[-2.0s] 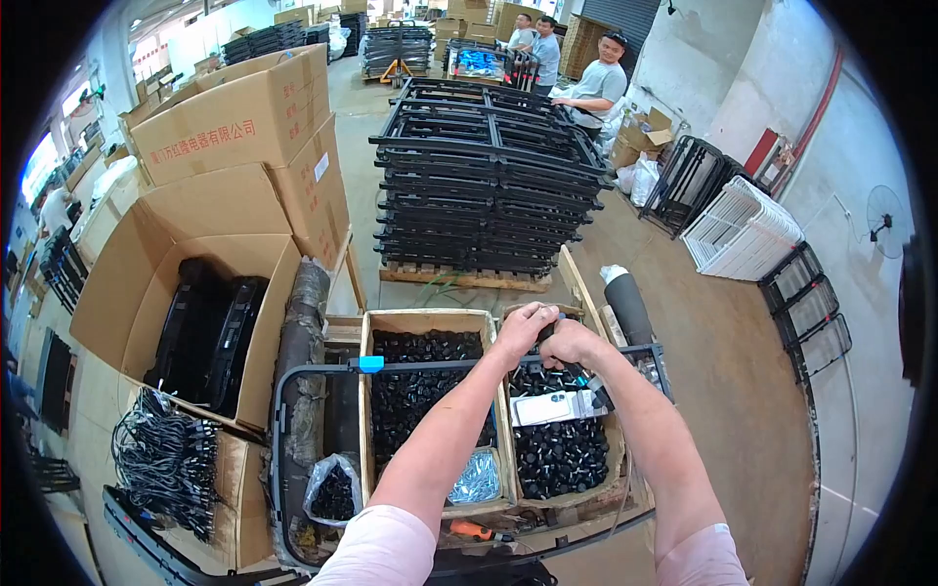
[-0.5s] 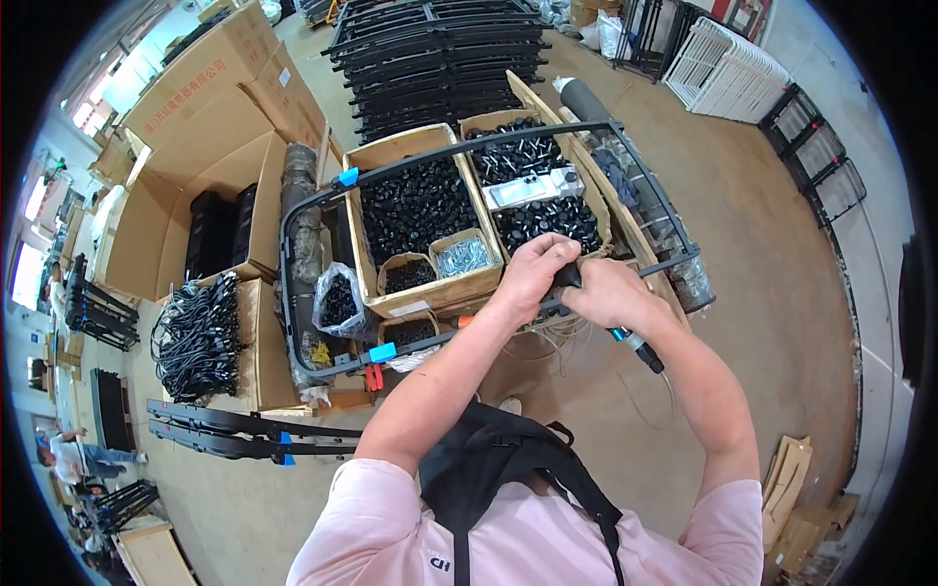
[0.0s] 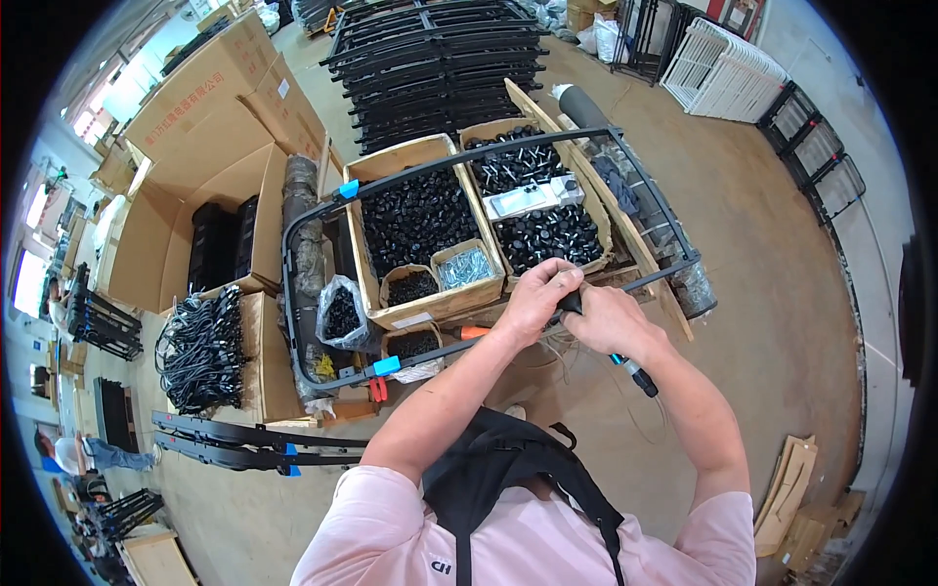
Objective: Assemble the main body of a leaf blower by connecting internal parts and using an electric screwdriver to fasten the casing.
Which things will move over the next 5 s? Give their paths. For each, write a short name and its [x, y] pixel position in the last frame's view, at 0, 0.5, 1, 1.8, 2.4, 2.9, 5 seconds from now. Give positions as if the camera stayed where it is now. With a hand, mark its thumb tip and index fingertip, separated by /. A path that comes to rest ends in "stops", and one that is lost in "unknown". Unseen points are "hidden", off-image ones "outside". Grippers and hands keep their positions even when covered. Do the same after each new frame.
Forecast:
black pneumatic drill with hose: [580, 311] [587, 319] [587, 307] [442, 266] [375, 257] [372, 254] [381, 252]
left hand: [578, 272]/[580, 277] [576, 280]/[578, 280] [581, 268]/[586, 271] [435, 239]/[450, 259] [367, 236]/[364, 255] [365, 234]/[361, 253] [376, 238]/[366, 257]
right hand: [569, 316]/[584, 309] [566, 320]/[579, 302] [578, 324]/[582, 323] [460, 293]/[449, 252] [387, 273]/[378, 240] [386, 274]/[377, 239] [394, 277]/[387, 249]

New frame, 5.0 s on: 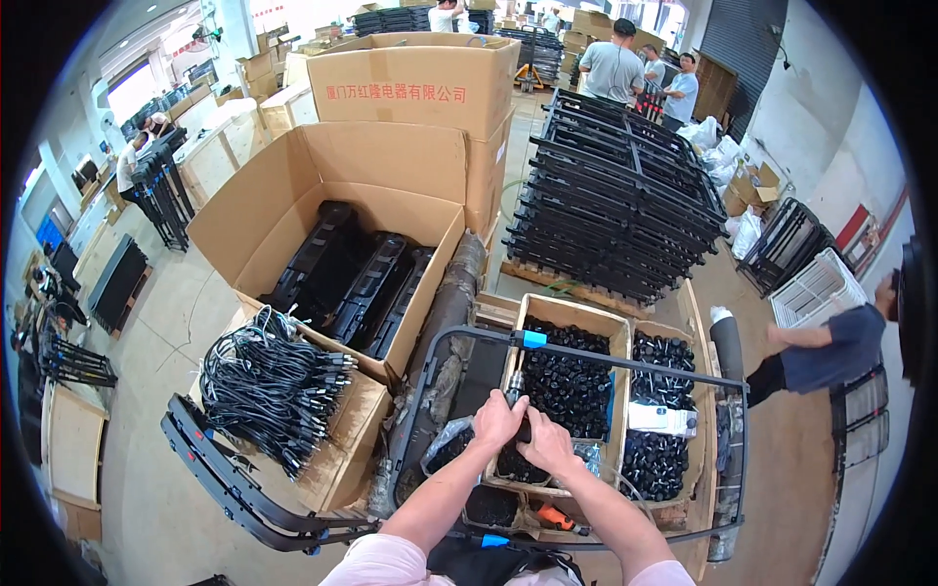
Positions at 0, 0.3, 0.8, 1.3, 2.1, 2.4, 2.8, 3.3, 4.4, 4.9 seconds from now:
black pneumatic drill with hose: [520, 413] [526, 411] [525, 413] [527, 409] [526, 404] [528, 400] [526, 399] [526, 405] [537, 481] outside
left hand: [525, 398]/[499, 403] [534, 397]/[509, 403] [530, 397]/[507, 402] [531, 391]/[509, 397] [534, 387]/[511, 391] stops
right hand: [520, 444]/[528, 414] [530, 441]/[539, 408] [528, 442]/[539, 406] [529, 435]/[541, 400] [531, 430]/[544, 390] [529, 427]/[547, 386] [528, 426]/[534, 399] [528, 433]/[533, 405] [539, 522]/[549, 489] outside

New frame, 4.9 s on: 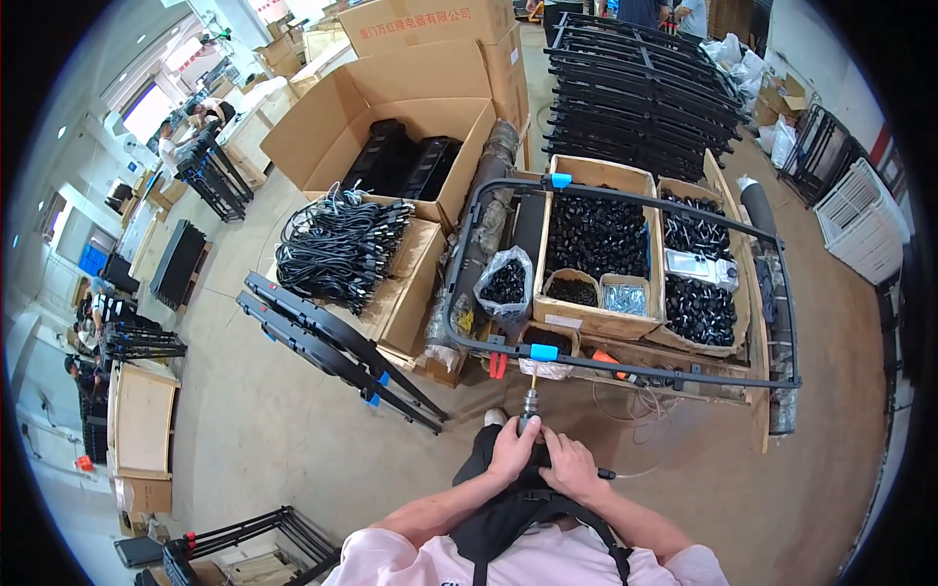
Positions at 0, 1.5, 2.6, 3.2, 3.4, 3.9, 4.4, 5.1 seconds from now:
black pneumatic drill with hose: [535, 437] [518, 417] [523, 436] [534, 431] [538, 433] [540, 428] [538, 421] [534, 430]
left hand: [536, 420]/[532, 427] [521, 391]/[516, 403] [526, 410]/[518, 421] [536, 406]/[528, 416] [538, 405]/[527, 414] [539, 399]/[525, 406] [536, 391]/[522, 397] [540, 405]/[530, 409]
right hand: [543, 469]/[548, 427] [525, 446]/[533, 410] [527, 462]/[535, 432] [537, 458]/[548, 422] [539, 456]/[551, 418] [538, 450]/[550, 409] [538, 445]/[544, 413] [538, 454]/[542, 428]

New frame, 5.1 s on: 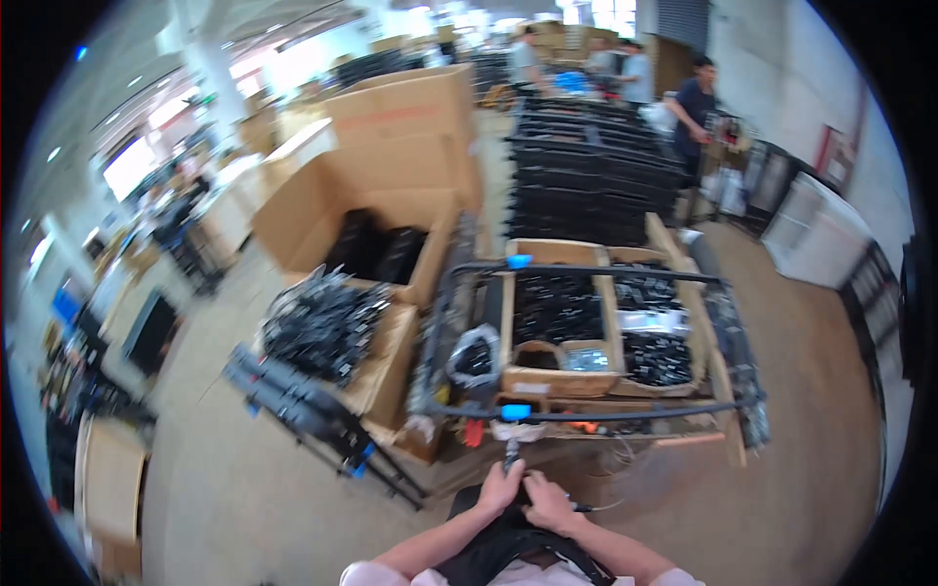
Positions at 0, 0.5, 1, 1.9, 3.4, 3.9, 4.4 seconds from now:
black pneumatic drill with hose: [519, 481] [528, 498] [643, 458] [645, 439] [680, 428] stops
black U-shaped metal frame with blue clips: [586, 341] [586, 341] [586, 341] [586, 341] [670, 325] [702, 314] [696, 311]
black threaded leveling foot: hidden hidden hidden [662, 366] [714, 280] stops
black threaded leveling foot: hidden hidden hidden hidden [687, 370] [760, 414] [755, 412]
left hand: [521, 463]/[512, 470] [535, 477]/[526, 488] [613, 423]/[613, 423] [662, 373]/[656, 363] [713, 284]/[717, 279] stops
right hand: [525, 507]/[526, 483] [532, 519]/[540, 493] [642, 471]/[660, 456] [651, 448]/[656, 439] [687, 371]/[685, 370] [755, 419]/[760, 410] [753, 415]/[758, 412]

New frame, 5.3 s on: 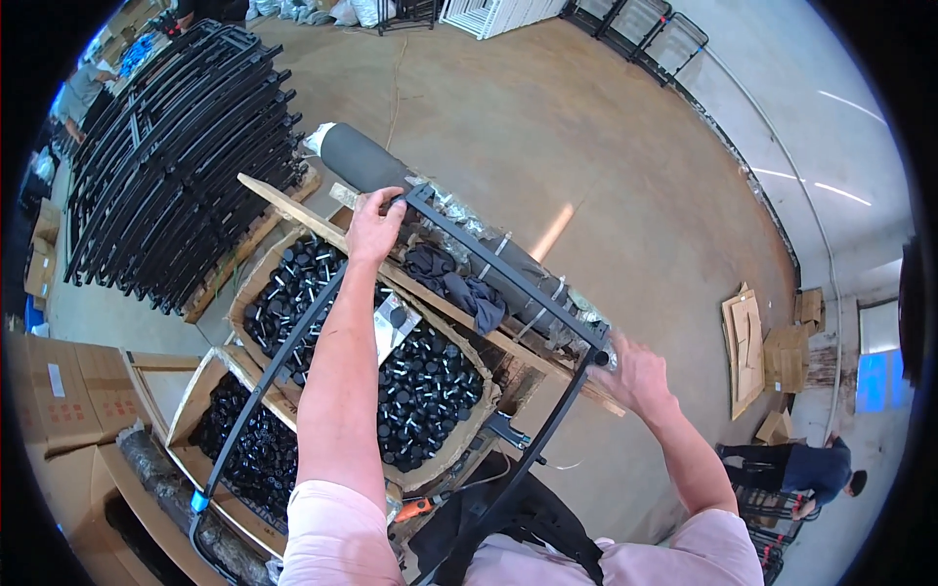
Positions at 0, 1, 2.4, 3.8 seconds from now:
black U-shaped metal frame with blue clips: [390, 416] [387, 414] [372, 422] [366, 447]
left hand: [395, 206]/[394, 193] [403, 204]/[402, 193] [335, 190]/[310, 200] [365, 356]/[364, 354]
right hand: [597, 369]/[614, 358] [617, 372]/[619, 366] [588, 354]/[610, 361] [403, 310]/[399, 301]

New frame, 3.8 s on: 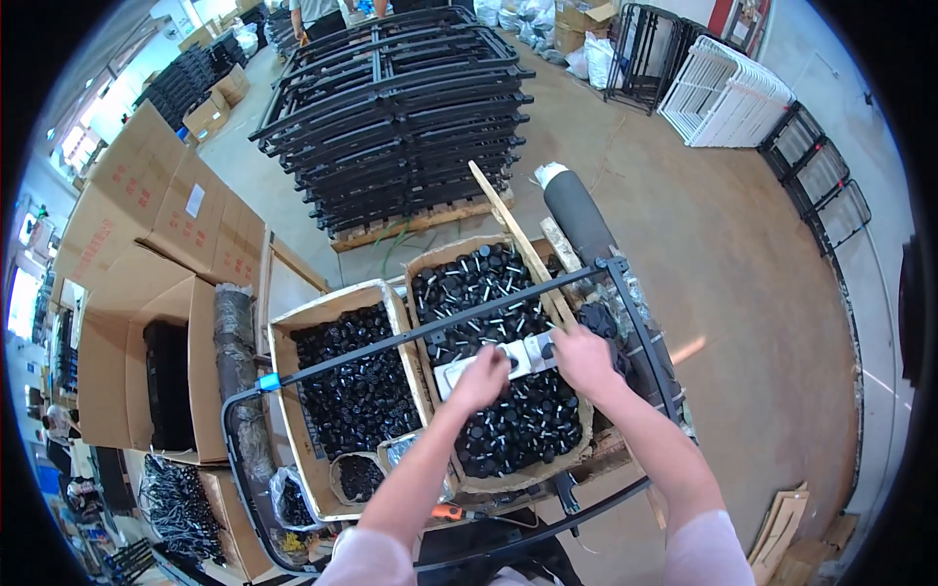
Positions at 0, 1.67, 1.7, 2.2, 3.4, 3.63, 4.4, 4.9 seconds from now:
black U-shaped metal frame with blue clips: [454, 437] [406, 449] [407, 450] [419, 450] [406, 446] [408, 450] [415, 440] [420, 441]
black threaded knob: [501, 356] [435, 537] [436, 538] [445, 544] [493, 542] hidden hidden hidden
black threaded knob: [551, 349] [410, 309] [411, 311] [396, 313] hidden hidden hidden hidden
left hand: [505, 366]/[501, 364] [430, 539]/[434, 522] [430, 539]/[433, 522] [452, 552]/[449, 535] [499, 551]/[500, 535] [495, 553]/[502, 543] [501, 553]/[505, 536] [501, 555]/[509, 535]
right hand: [559, 347]/[560, 339] [414, 321]/[412, 309] [413, 322]/[415, 310] [394, 317]/[408, 308] [403, 309]/[402, 293] [397, 318]/[404, 310] [411, 331]/[416, 315] [414, 322]/[414, 314]

